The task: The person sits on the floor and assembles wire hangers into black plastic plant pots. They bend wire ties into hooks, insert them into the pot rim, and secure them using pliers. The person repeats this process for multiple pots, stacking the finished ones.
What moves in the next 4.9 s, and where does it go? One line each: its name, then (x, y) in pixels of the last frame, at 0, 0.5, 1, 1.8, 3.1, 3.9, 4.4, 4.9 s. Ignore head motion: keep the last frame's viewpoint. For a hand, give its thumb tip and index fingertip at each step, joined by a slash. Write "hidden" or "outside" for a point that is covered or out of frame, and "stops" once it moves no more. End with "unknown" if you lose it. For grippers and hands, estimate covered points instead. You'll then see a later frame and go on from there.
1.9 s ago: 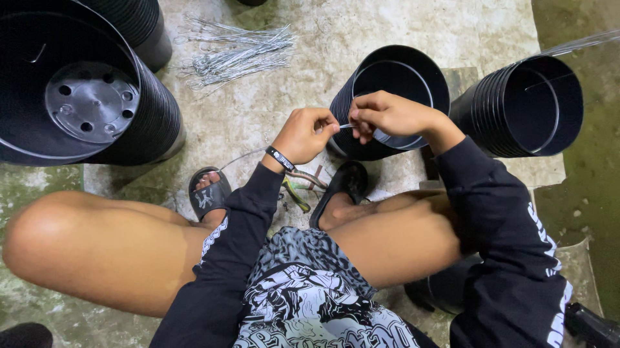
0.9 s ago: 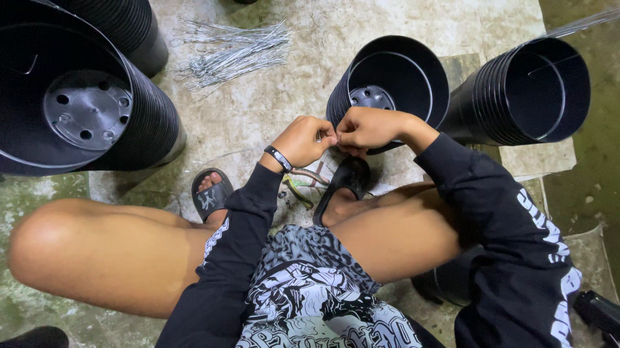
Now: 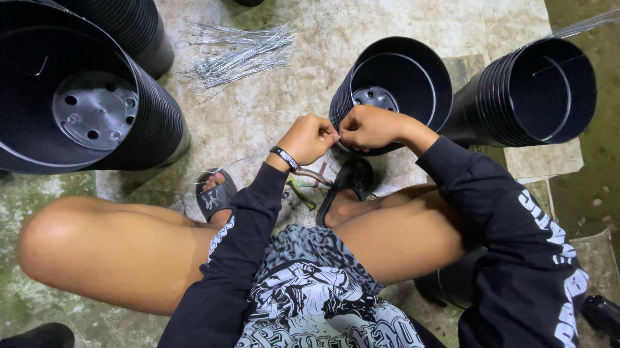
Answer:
three-strand wire hanger: (279, 151) (282, 147) (288, 110) (385, 80) (319, 73) (319, 111) (326, 117) (327, 119)
left hand: (336, 137)/(333, 135) (336, 129)/(333, 128) (342, 91)/(340, 91) (379, 94)/(374, 93) (295, 37)/outside (310, 104)/(316, 60) (318, 114)/(329, 89) (320, 117)/(337, 85)
right hand: (345, 138)/(354, 148) (342, 130)/(347, 132) (350, 90)/(354, 94) (430, 35)/(436, 42) (387, 122)/(392, 123) (323, 130)/(319, 131) (329, 127)/(320, 128) (333, 129)/(329, 134)

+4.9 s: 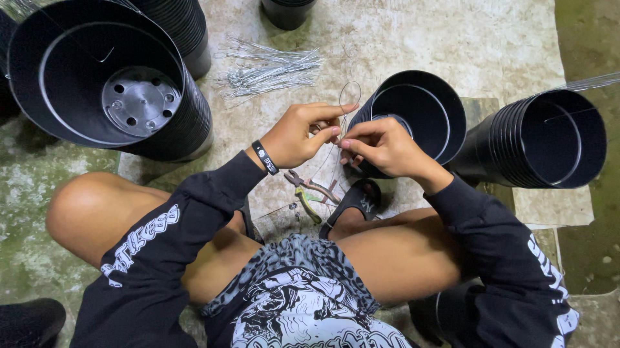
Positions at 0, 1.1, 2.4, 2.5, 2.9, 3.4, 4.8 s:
three-strand wire hanger: (342, 133) (345, 128) (376, 127) (384, 108) (444, 89) (450, 92) (347, 96)
left hand: (336, 130)/(355, 103) (338, 129)/(340, 119) (335, 136)/(332, 136) (320, 132)/(318, 136) (311, 122)/(293, 139) (313, 125)/(294, 138) (346, 88)/(352, 80)
right hand: (346, 143)/(342, 148) (346, 140)/(345, 148) (378, 105)/(373, 110) (402, 88)/(394, 94) (470, 63)/(459, 71) (494, 69)/(474, 80) (359, 99)/(354, 105)

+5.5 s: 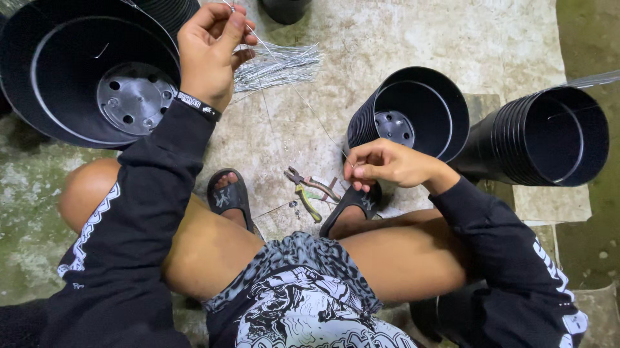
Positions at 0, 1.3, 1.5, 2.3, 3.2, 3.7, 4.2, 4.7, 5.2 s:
three-strand wire hanger: (281, 66) (359, 93) (439, 54) (524, 38) outside outside outside outside (389, 1)
black plastic plant pot: (418, 117) (418, 117) (418, 117) (431, 116) (365, 93) (330, 122) (326, 114) (320, 113) (315, 118)
left hand: (239, 15)/(240, 16) (293, 54)/(270, 11) (373, 186)/(389, 178) (395, 159)/(395, 156) (298, 166)/(312, 159) (258, 194)/(278, 183) (268, 64)/(279, 47) (253, 41)/(253, 41) (269, 57)/(272, 60)
right hand: (355, 172)/(350, 181) (390, 124)/(382, 128) (455, 80)/(446, 83) (498, 63)/(486, 69) (524, 56)/(505, 67) (460, 97)/(447, 102) (436, 109)/(429, 117) (433, 87)/(427, 89) (420, 96)/(415, 98)

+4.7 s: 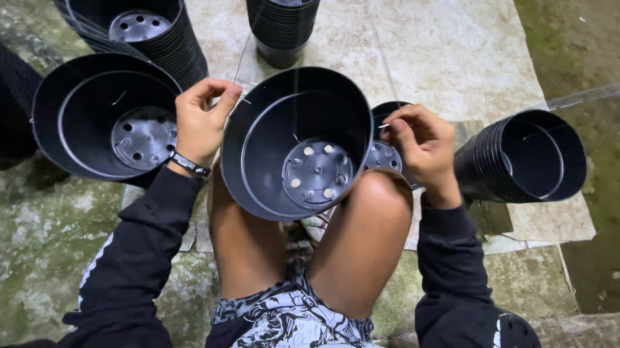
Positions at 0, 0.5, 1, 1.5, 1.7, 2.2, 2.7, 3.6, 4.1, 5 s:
three-strand wire hanger: (380, 43) (350, 53) (338, 52) (355, 41) (371, 42) (382, 34) (349, 27) (330, 26) (335, 26) (340, 25)
black plastic plant pot: (298, 145) (298, 150) (300, 150) (302, 147) (299, 146) (281, 139) (278, 134) (288, 134) (287, 133) (285, 128)
left hand: (238, 88)/(238, 88) (255, 100)/(258, 102) (251, 100)/(254, 102) (251, 102)/(254, 102) (247, 107)/(247, 104) (251, 113)/(245, 112) (252, 114)/(245, 116) (262, 103)/(255, 110) (261, 103)/(254, 110) (248, 95)/(241, 96)
right hand: (393, 120)/(388, 122) (380, 128)/(377, 129) (371, 131)/(369, 132) (377, 121)/(377, 111) (379, 117)/(373, 107) (346, 88)/(350, 98) (331, 77)/(333, 82) (319, 106)/(337, 95) (315, 97)/(333, 96) (336, 80)/(346, 67)

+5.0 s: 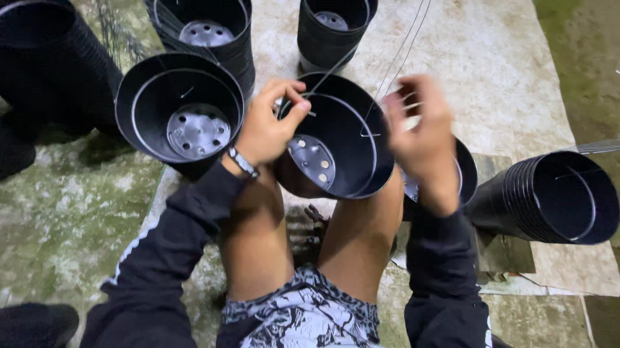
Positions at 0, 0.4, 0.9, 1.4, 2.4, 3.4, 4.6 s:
three-strand wire hanger: (399, 53) (336, 26) (329, 47) (332, 55) (328, 56) (330, 54) (321, 68)
black plastic plant pot: (334, 138) (335, 131) (341, 172) (343, 172) (342, 174) (345, 170) (332, 147)
left hand: (306, 105)/(299, 105) (287, 80)/(280, 79) (312, 112)/(307, 111) (319, 128)/(313, 125) (318, 127)/(311, 126) (316, 146)/(323, 120) (324, 180)/(331, 147)
right hand: (390, 101)/(399, 90) (283, 168)/(298, 158) (377, 169)/(382, 157) (386, 171)/(393, 162) (385, 171)/(390, 162) (382, 178)/(389, 168) (338, 187)/(339, 177)

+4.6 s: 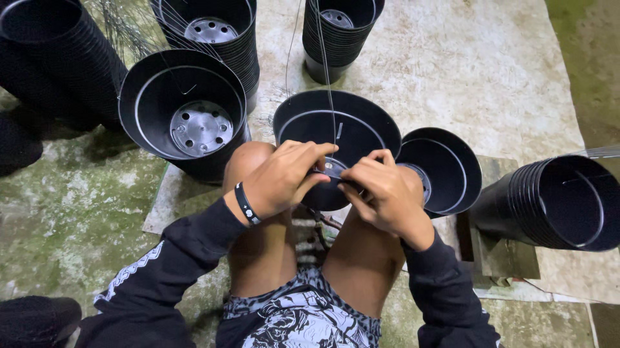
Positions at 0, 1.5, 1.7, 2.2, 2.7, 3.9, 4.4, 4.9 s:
three-strand wire hanger: (325, 68) (305, 69) (305, 69) (333, 72) (330, 73) (316, 75) (326, 76) (319, 77)
left hand: (326, 180)/(334, 148) (333, 179)/(327, 176) (332, 179)/(329, 174) (333, 180)/(329, 176) (330, 179)/(327, 171) (326, 131)/(331, 125) (340, 126)/(339, 143) (332, 124)/(333, 140)
right hand: (341, 188)/(342, 178) (343, 185)/(349, 178) (338, 173)/(336, 155) (344, 154)/(344, 155) (340, 161)/(339, 158) (329, 185)/(336, 171) (341, 187)/(341, 177) (332, 174)/(335, 176)

